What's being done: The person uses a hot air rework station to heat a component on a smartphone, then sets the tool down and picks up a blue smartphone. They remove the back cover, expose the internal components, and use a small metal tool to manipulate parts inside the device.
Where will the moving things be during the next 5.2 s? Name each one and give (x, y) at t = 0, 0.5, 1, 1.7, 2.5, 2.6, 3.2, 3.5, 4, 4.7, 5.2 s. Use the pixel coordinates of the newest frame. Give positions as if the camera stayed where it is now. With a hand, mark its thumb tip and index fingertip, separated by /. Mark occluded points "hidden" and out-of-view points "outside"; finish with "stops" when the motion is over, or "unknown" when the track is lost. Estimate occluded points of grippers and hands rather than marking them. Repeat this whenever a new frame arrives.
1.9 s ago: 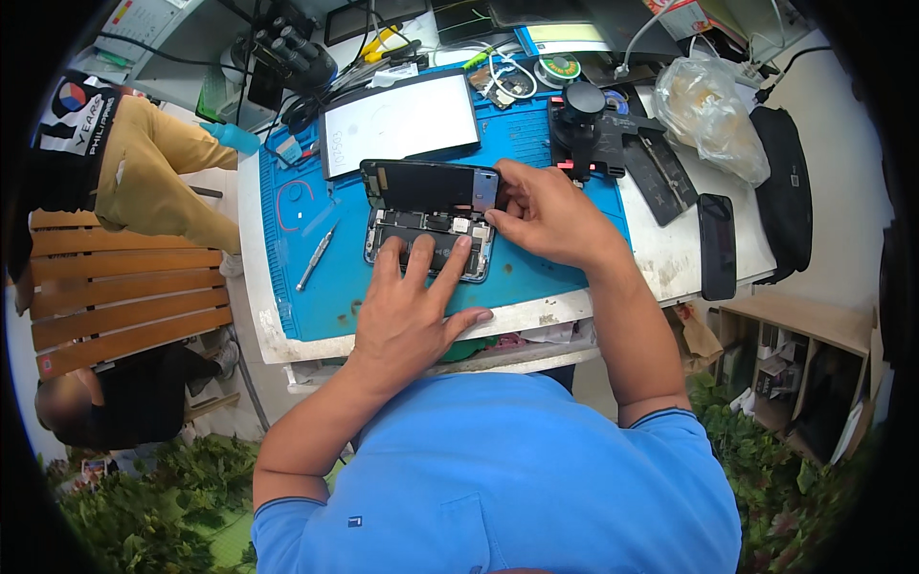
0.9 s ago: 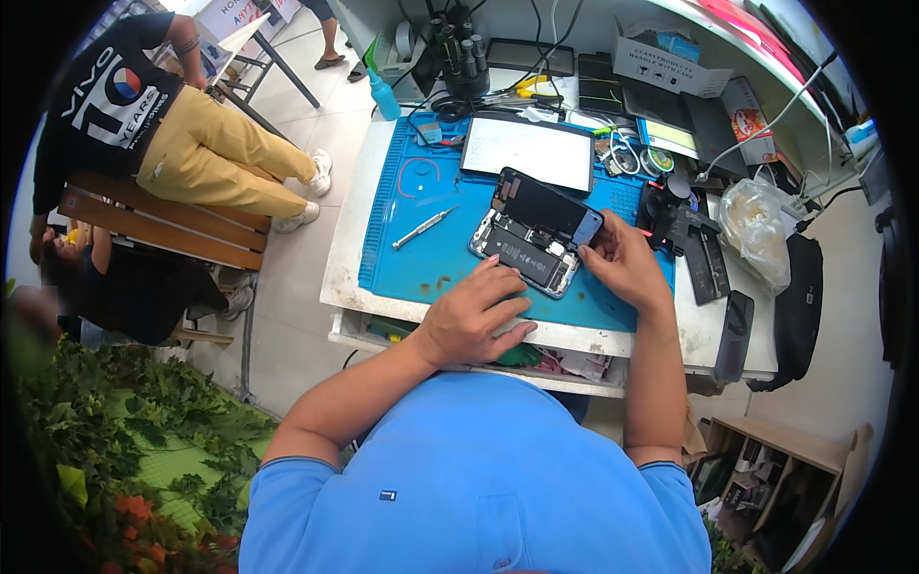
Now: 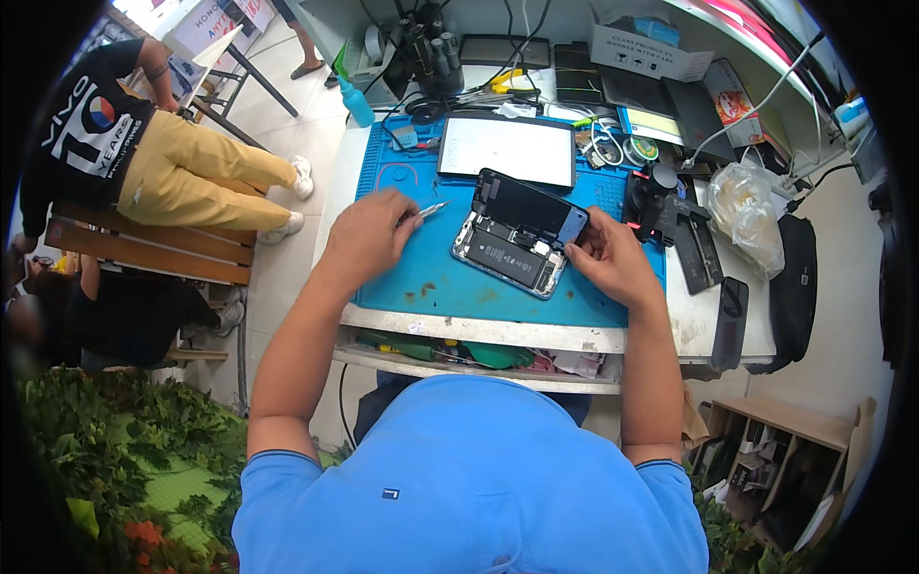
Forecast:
gray precision screwdriver: hidden hidden (433, 28) (403, 217) (395, 197) (406, 198) (515, 219) (504, 211) (493, 209) (522, 222) (525, 225)
slim silver metal tool: (421, 215) (443, 209) stops
left hand: (416, 221)/(410, 213) (446, 45)/(441, 41) (434, 26)/(444, 6) (411, 236)/(402, 189) (428, 221)/(413, 186) (435, 221)/(421, 183) (528, 241)/(517, 170) (516, 232)/(501, 161) (508, 230)/(486, 159) (532, 243)/(537, 182) (531, 246)/(546, 193)

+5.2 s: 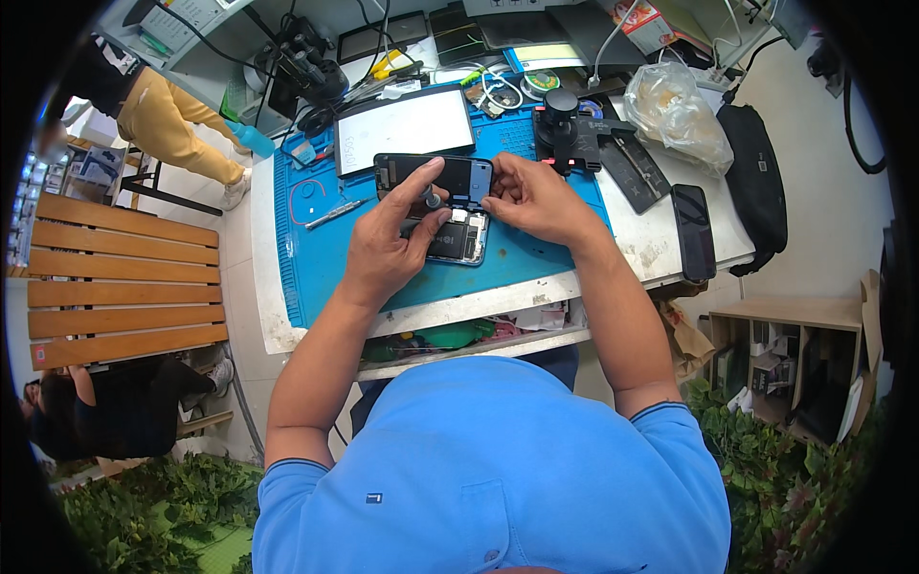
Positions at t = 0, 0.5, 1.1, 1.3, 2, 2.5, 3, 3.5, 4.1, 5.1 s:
opened smartphone with raised screen: (454, 208) (455, 209) (451, 208) (451, 208) (454, 209) (436, 209) (432, 205) (428, 206) (451, 210) (445, 211)
gray precision screwdriver: (432, 199) (435, 195) (430, 193) (431, 194) (438, 201) (371, 133) (386, 84) (369, 82) (443, 188) (425, 187)
left hand: (447, 218)/(440, 161) (444, 208)/(453, 166) (436, 203)/(452, 160) (433, 205)/(453, 160) (439, 216)/(453, 157) (388, 141)/(364, 99) (406, 94)/(380, 77) (389, 84)/(369, 73) (456, 205)/(456, 145) (438, 199)/(435, 142)

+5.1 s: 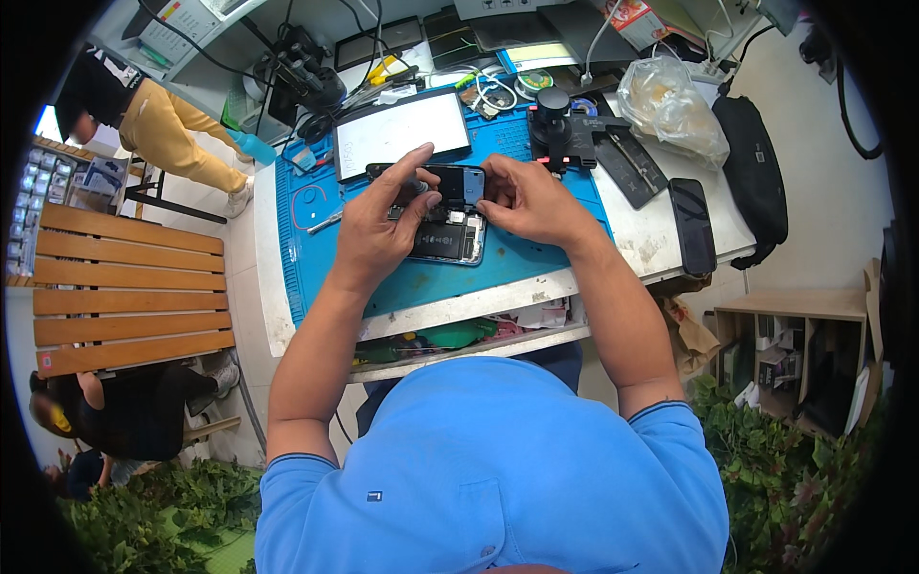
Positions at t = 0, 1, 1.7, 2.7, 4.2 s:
left hand: (436, 201)/(431, 145) (435, 201)/(435, 141) (435, 197)/(456, 156) (438, 201)/(456, 151) (437, 208)/(428, 142)

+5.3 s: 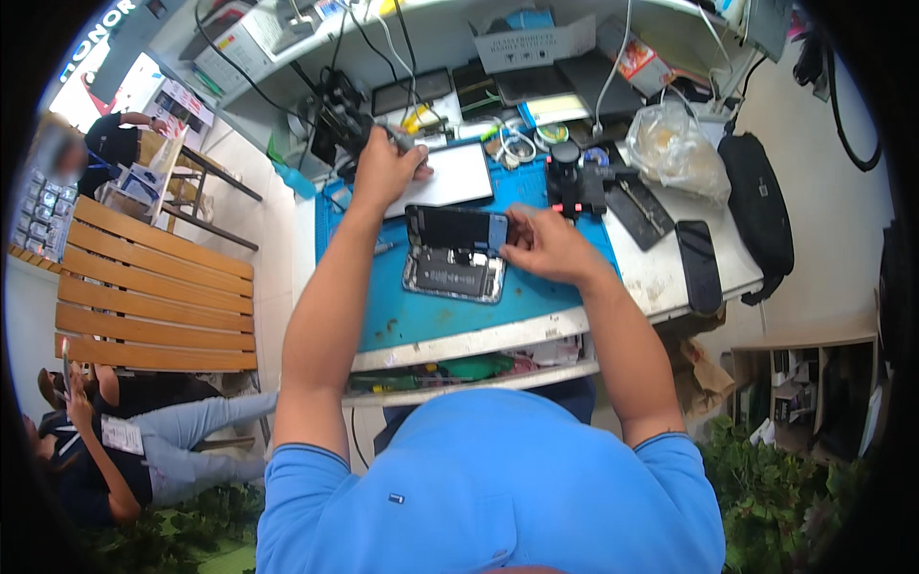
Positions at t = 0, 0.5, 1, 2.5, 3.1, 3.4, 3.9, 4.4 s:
gray precision screwdriver: (405, 145) (390, 140) (428, 236) (430, 240) stops
left hand: (422, 148)/(403, 135) (407, 131)/(397, 134) (446, 256)/(417, 196) (440, 253)/(426, 210) (449, 258)/(433, 216) (446, 257)/(428, 215) (449, 258)/(438, 215) (445, 255)/(430, 208)
right hand: (502, 252)/(497, 231) (501, 254)/(499, 234) (503, 252)/(500, 233) (503, 253)/(503, 236) (475, 262)/(501, 218) (466, 258)/(504, 216) (464, 252)/(503, 216) (463, 249)/(504, 219)

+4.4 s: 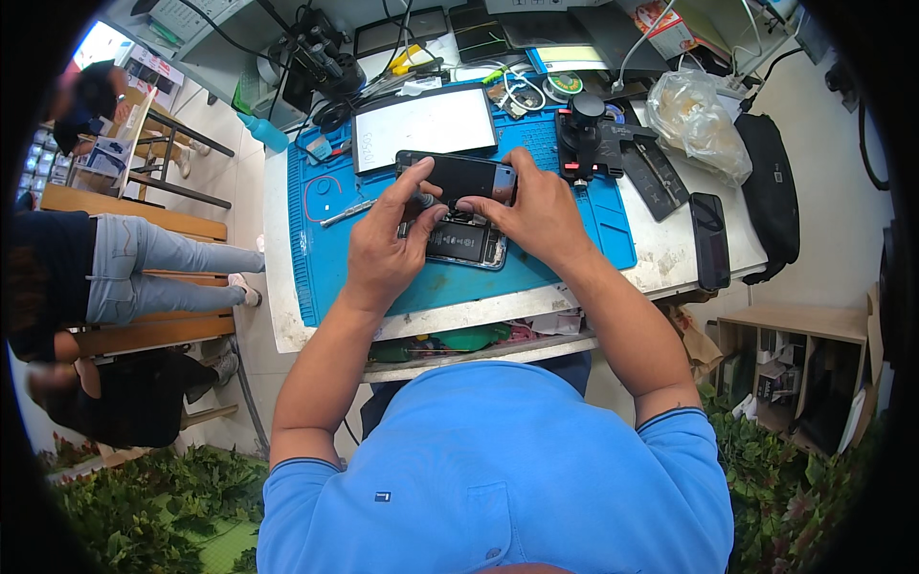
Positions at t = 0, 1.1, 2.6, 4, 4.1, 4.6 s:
gray precision screwdriver: (425, 199) (435, 199) (410, 178) (423, 197) stops
left hand: (441, 212)/(426, 159) (439, 204)/(461, 164) (427, 198)/(399, 123) (441, 211)/(439, 159) stops

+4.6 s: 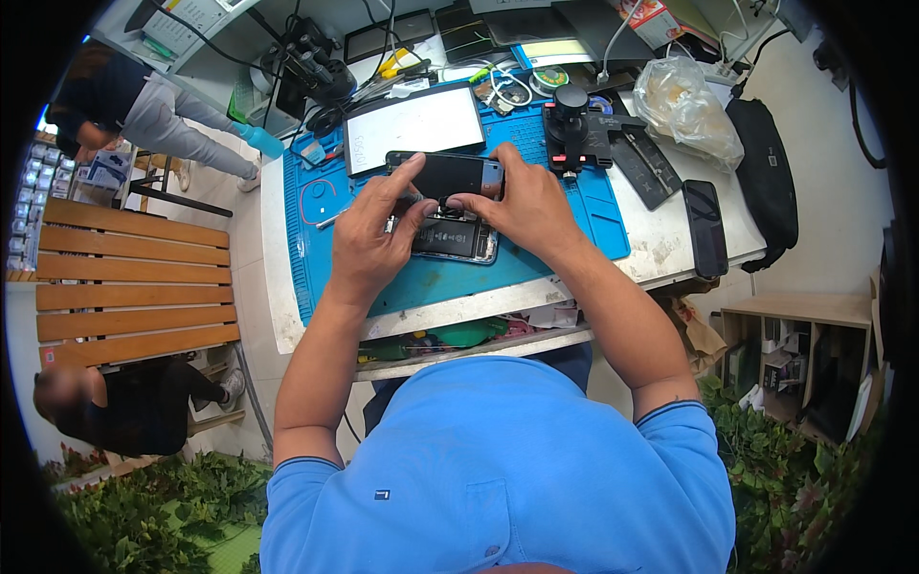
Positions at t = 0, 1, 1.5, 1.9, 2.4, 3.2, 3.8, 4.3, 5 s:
left hand: (433, 208)/(424, 156) (435, 205)/(439, 147) (431, 210)/(446, 154) (431, 213)/(447, 160) (432, 218)/(444, 161) (426, 212)/(406, 147) (431, 214)/(419, 155) (429, 214)/(417, 154) (432, 210)/(444, 150)

